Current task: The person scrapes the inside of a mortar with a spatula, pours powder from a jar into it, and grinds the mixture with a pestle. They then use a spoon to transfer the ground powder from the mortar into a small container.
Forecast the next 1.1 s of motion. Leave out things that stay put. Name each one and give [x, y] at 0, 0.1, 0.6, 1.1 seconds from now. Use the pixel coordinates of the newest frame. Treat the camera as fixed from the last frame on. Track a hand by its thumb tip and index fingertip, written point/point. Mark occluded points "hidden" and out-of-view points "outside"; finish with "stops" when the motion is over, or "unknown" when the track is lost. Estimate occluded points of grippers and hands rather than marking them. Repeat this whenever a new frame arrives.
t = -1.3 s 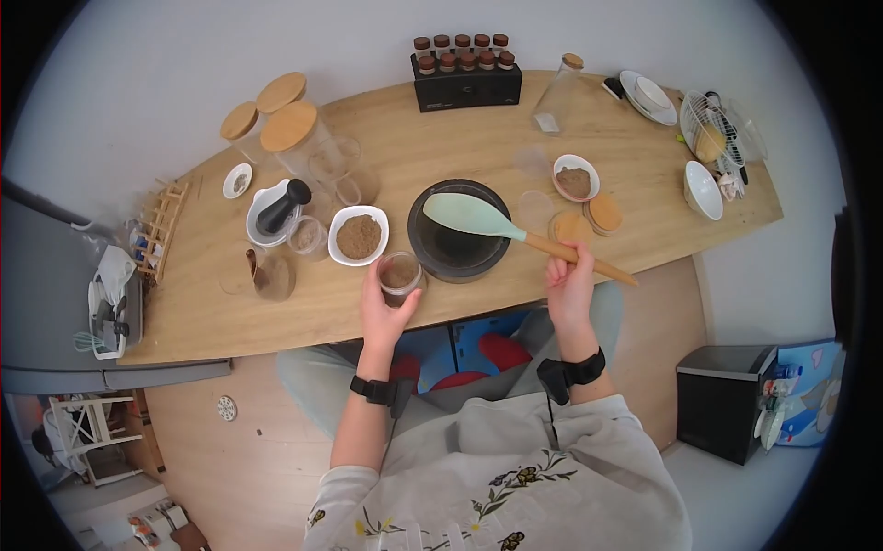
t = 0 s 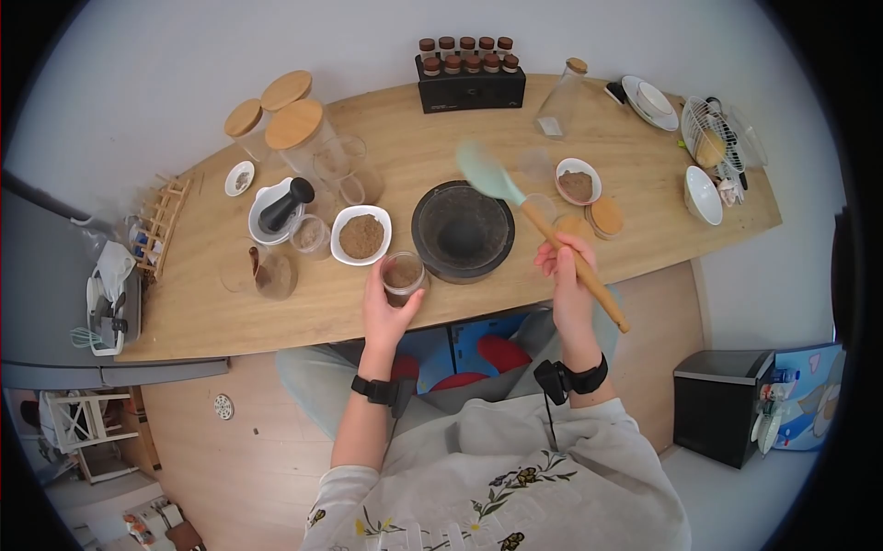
mint green spatula with wooden handle: [533, 215] [536, 207] [512, 235] [543, 224]
right hand: [561, 251]/[555, 238] [565, 251]/[559, 238] [554, 259]/[546, 254] [587, 254]/[577, 247]

